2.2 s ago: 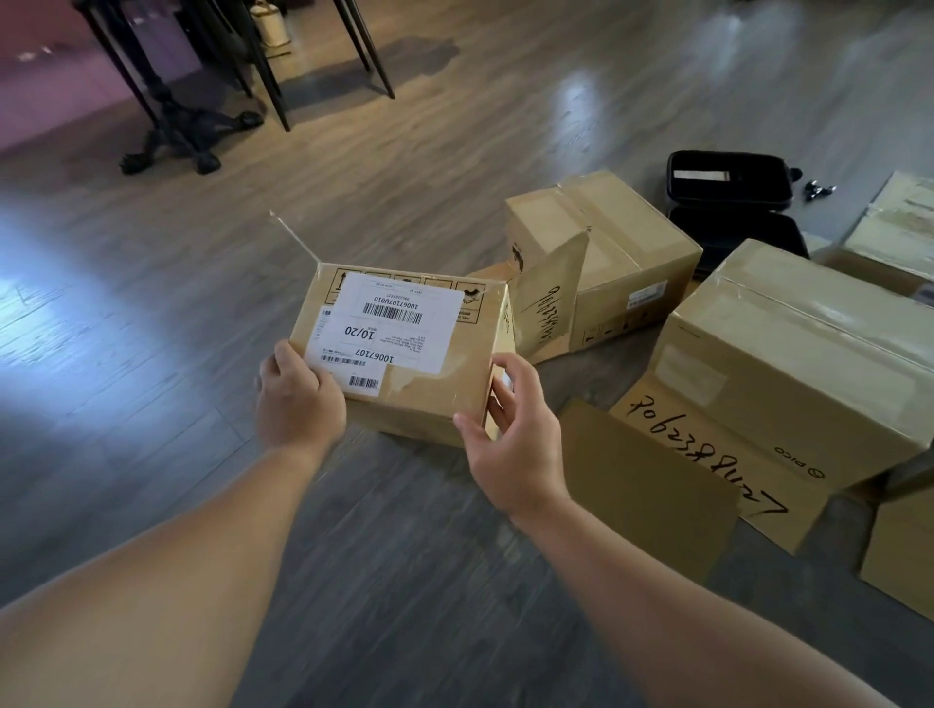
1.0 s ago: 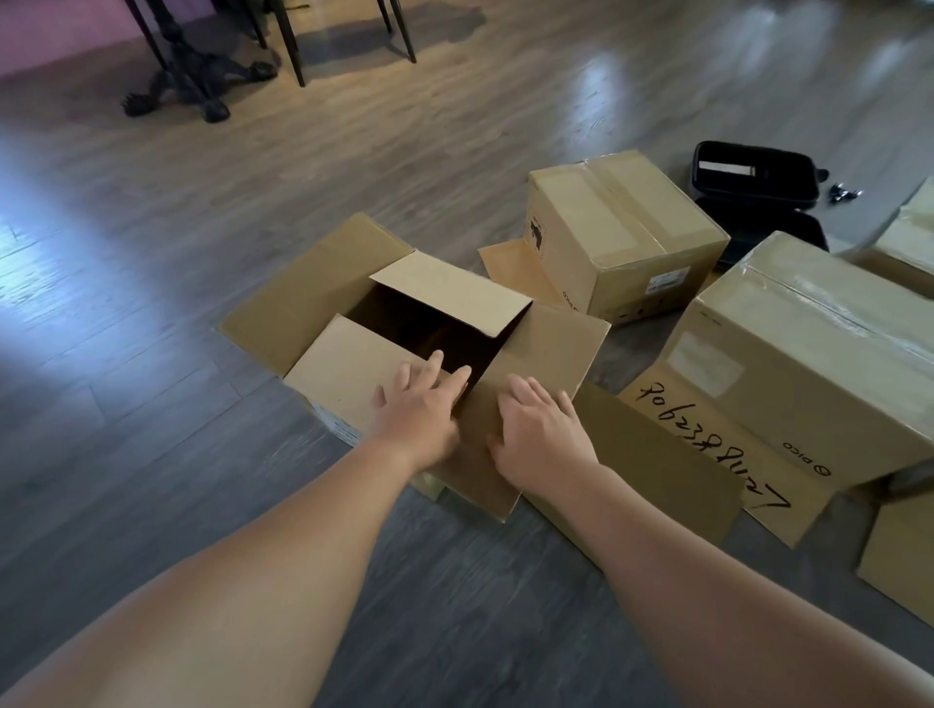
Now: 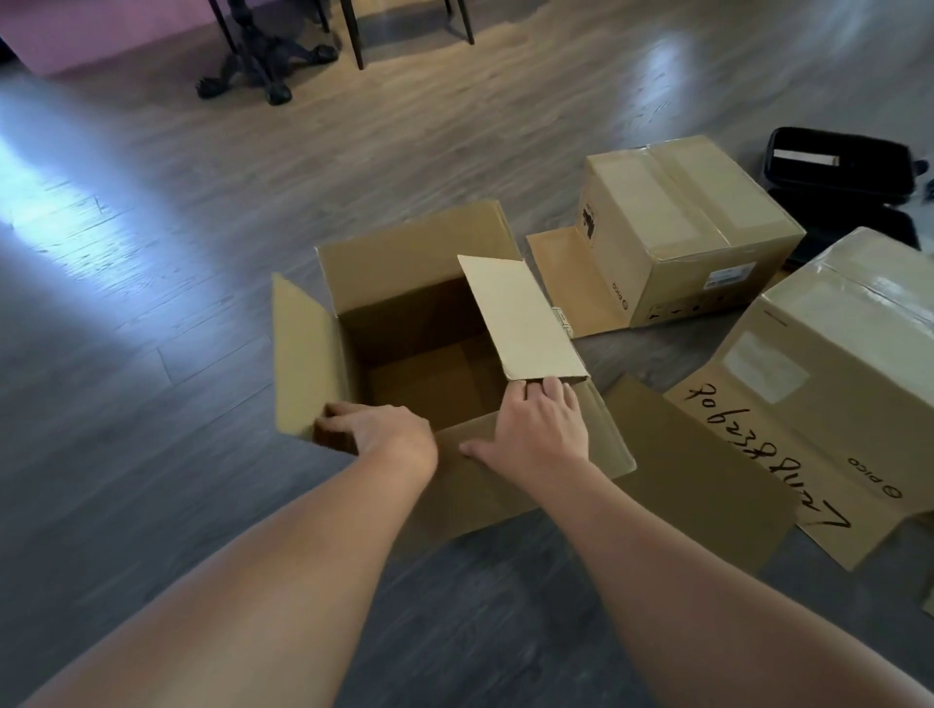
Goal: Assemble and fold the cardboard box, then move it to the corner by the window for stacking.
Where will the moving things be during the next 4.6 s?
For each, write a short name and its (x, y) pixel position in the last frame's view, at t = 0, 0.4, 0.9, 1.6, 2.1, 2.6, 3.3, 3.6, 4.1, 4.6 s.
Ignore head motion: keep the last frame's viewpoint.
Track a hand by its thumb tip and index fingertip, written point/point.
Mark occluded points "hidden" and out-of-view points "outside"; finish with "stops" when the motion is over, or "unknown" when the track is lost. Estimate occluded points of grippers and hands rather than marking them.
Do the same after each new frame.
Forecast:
cardboard box with handwritten 2/20: (438, 372) (449, 370) (410, 373) (377, 368) stops
flat brown cardboard sheet: (698, 474) (698, 474) (698, 474) (698, 474) (707, 500) (734, 489) (816, 406) (694, 335) (391, 342) (363, 363)
left hand: (378, 462)/(376, 426) (382, 433)/(359, 402) (398, 395)/(356, 382) (632, 433)/(618, 440) (595, 485)/(588, 492) (604, 471)/(606, 457) (659, 386)/(658, 378) (546, 344)/(539, 340) (309, 391)/(307, 390) (289, 414)/(288, 421)
right hand: (462, 441)/(515, 390) (510, 403)/(569, 357) (482, 437)/(514, 388) (686, 478)/(706, 482) (725, 570)/(738, 571) (766, 551)/(784, 530) (863, 466)/(874, 455) (756, 362)/(780, 337) (466, 347)/(486, 343) (424, 386)/(451, 362)

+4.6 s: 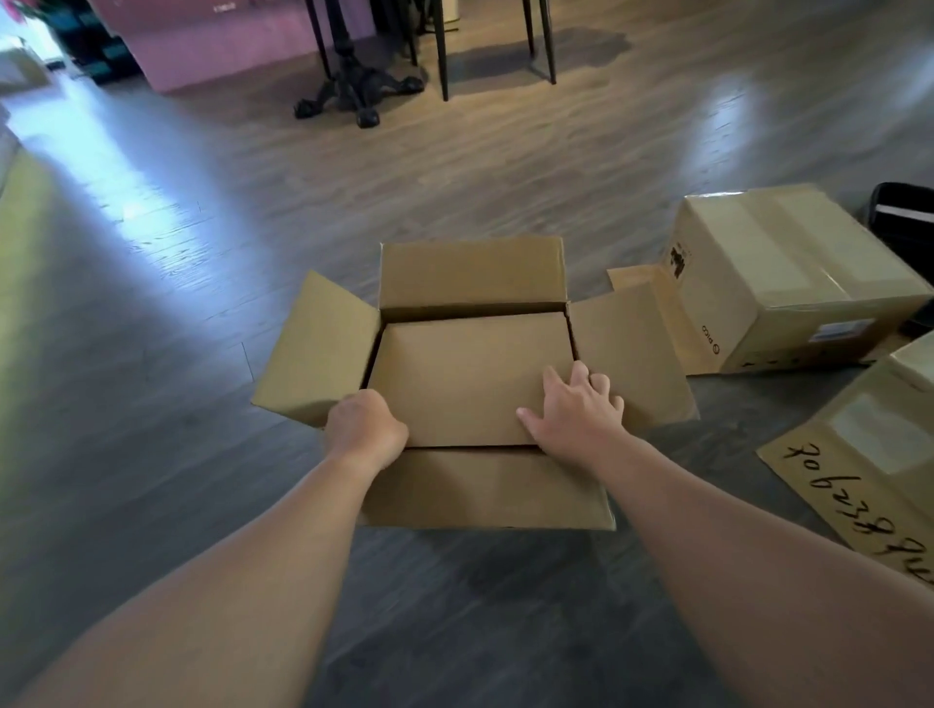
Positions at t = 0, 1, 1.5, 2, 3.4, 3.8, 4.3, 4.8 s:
cardboard box with handwritten 2/20: (471, 401) (503, 390) (572, 374) (582, 377) (569, 364) (560, 353) (565, 358) (568, 359)
flat brown cardboard sheet: (470, 380) (553, 392) (553, 392) (553, 392) hidden hidden hidden hidden
left hand: (383, 422)/(383, 429) (362, 404)/(347, 378) (436, 358)/(436, 327) (491, 379)/(491, 401) (428, 318)/(441, 311) (445, 311)/(442, 351) (473, 371)/(434, 323) (478, 377)/(463, 357)
right hand: (518, 410)/(543, 388) (633, 423)/(690, 376) (673, 389)/(708, 328) (614, 417)/(618, 418) (674, 387)/(679, 385) (633, 383)/(626, 388) (648, 373)/(667, 379) (656, 407)/(662, 385)

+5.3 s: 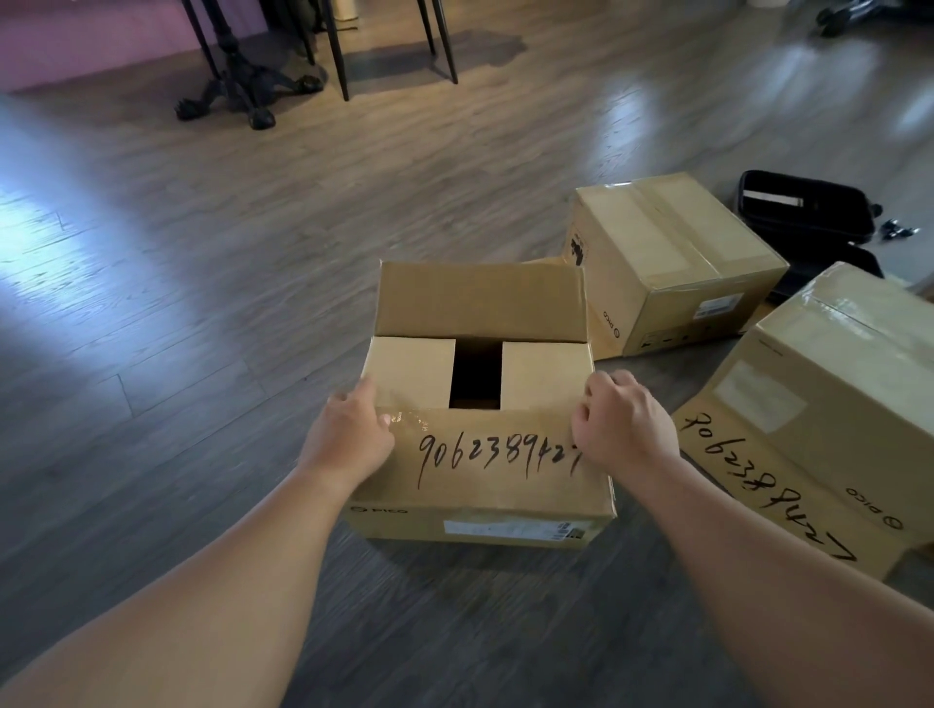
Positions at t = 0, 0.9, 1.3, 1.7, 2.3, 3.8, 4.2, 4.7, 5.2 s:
cardboard box with handwritten 2/20: (479, 409) (484, 431) (485, 451) (484, 453) (459, 365) hidden hidden outside outside
left hand: (384, 414)/(379, 400) (388, 435)/(381, 405) (392, 434)/(352, 370) (387, 429)/(380, 391) (335, 349)/(335, 316) unknown
right hand: (584, 400)/(594, 406) (578, 370)/(602, 322) (567, 427)/(595, 377) (564, 429)/(585, 397) (551, 333)/(574, 300) unknown

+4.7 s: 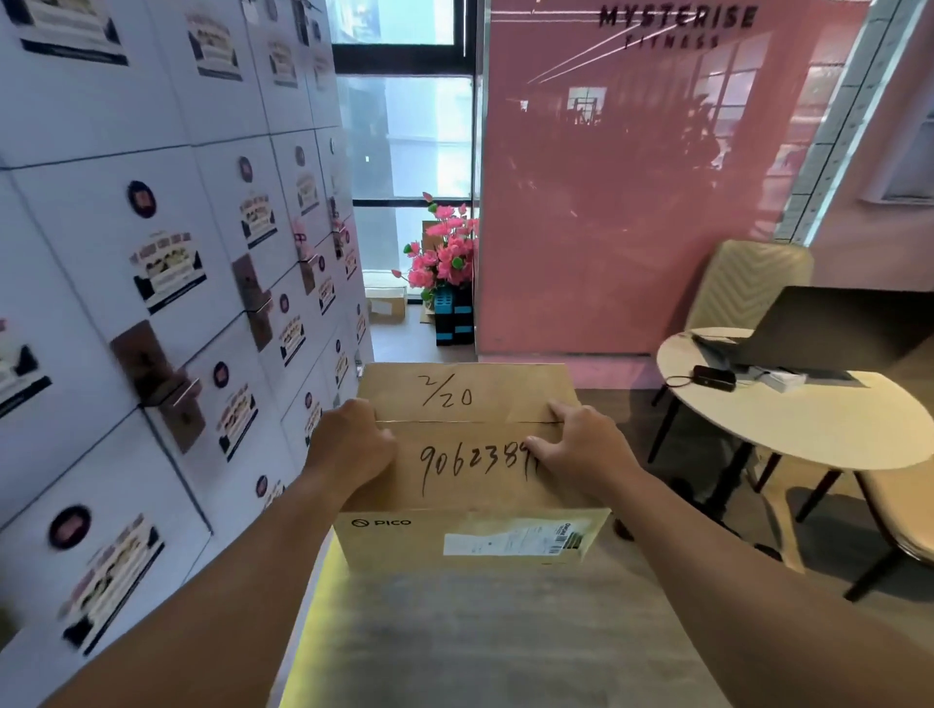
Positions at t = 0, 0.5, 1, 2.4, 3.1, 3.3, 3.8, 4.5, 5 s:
cardboard box with handwritten 2/20: (467, 460) (442, 282) (414, 231) (387, 195) (360, 207) (353, 220) (344, 250) (340, 261) (339, 251)
left hand: (380, 426)/(378, 437) (390, 299)/(390, 302) (384, 247)/(382, 249) (364, 207)/(365, 208) (342, 220)/(343, 222) (337, 233)/(339, 234) (328, 259)/(329, 260) (324, 271)/(324, 270) (333, 261)/(332, 263)
right hand: (521, 434)/(543, 411) (470, 297)/(482, 290) (438, 248)/(449, 245) (397, 207)/(403, 209) (373, 218)/(376, 219) (368, 233)/(371, 234) (358, 261)/(360, 261) (354, 271)/(356, 271) (354, 261)/(359, 264)

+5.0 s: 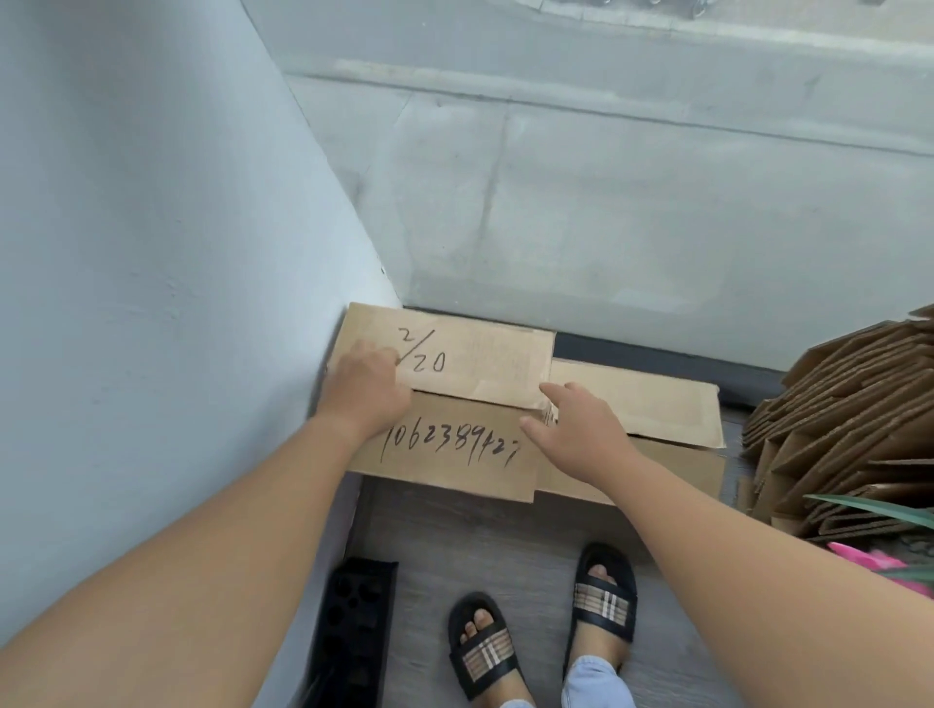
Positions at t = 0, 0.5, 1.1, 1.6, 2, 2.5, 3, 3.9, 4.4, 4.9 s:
cardboard box with handwritten 2/20: (442, 401) (519, 434) hidden hidden hidden hidden hidden hidden hidden hidden
left hand: (403, 384)/(399, 368) (875, 193)/(745, 201) unknown
right hand: (527, 414)/(547, 382) outside unknown

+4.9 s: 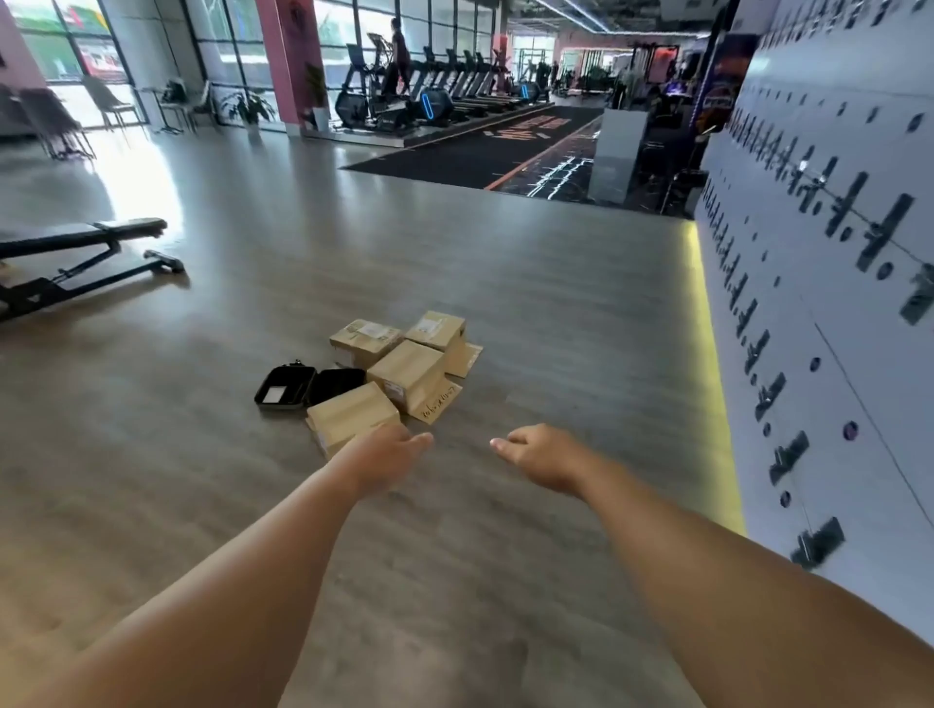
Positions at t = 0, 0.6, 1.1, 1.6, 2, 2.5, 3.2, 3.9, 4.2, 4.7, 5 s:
taped PICO cardboard box with hazard mark: (352, 419) (352, 419) (352, 419) (356, 424) (354, 438) (338, 454) (297, 416) (298, 439) stops
left hand: (430, 432)/(414, 456) (405, 322)/(396, 341) (349, 333)/(345, 349) (338, 404)/(330, 414) (333, 418)/(322, 426) (300, 415)/(290, 437) (277, 415)/(280, 421) (289, 458)/(290, 453) (289, 468)/(293, 471) (299, 455)/(287, 457) (316, 446)/(315, 441)
right hand: (490, 441)/(504, 449) (443, 319)/(450, 329) (387, 326)/(395, 335) (376, 385)/(382, 385) (372, 397)/(379, 397) (353, 392)/(359, 398) (335, 379)/(331, 379) (349, 416)/(338, 412) (351, 413)/(351, 419) (340, 425)/(338, 412) (327, 435)/(319, 419)

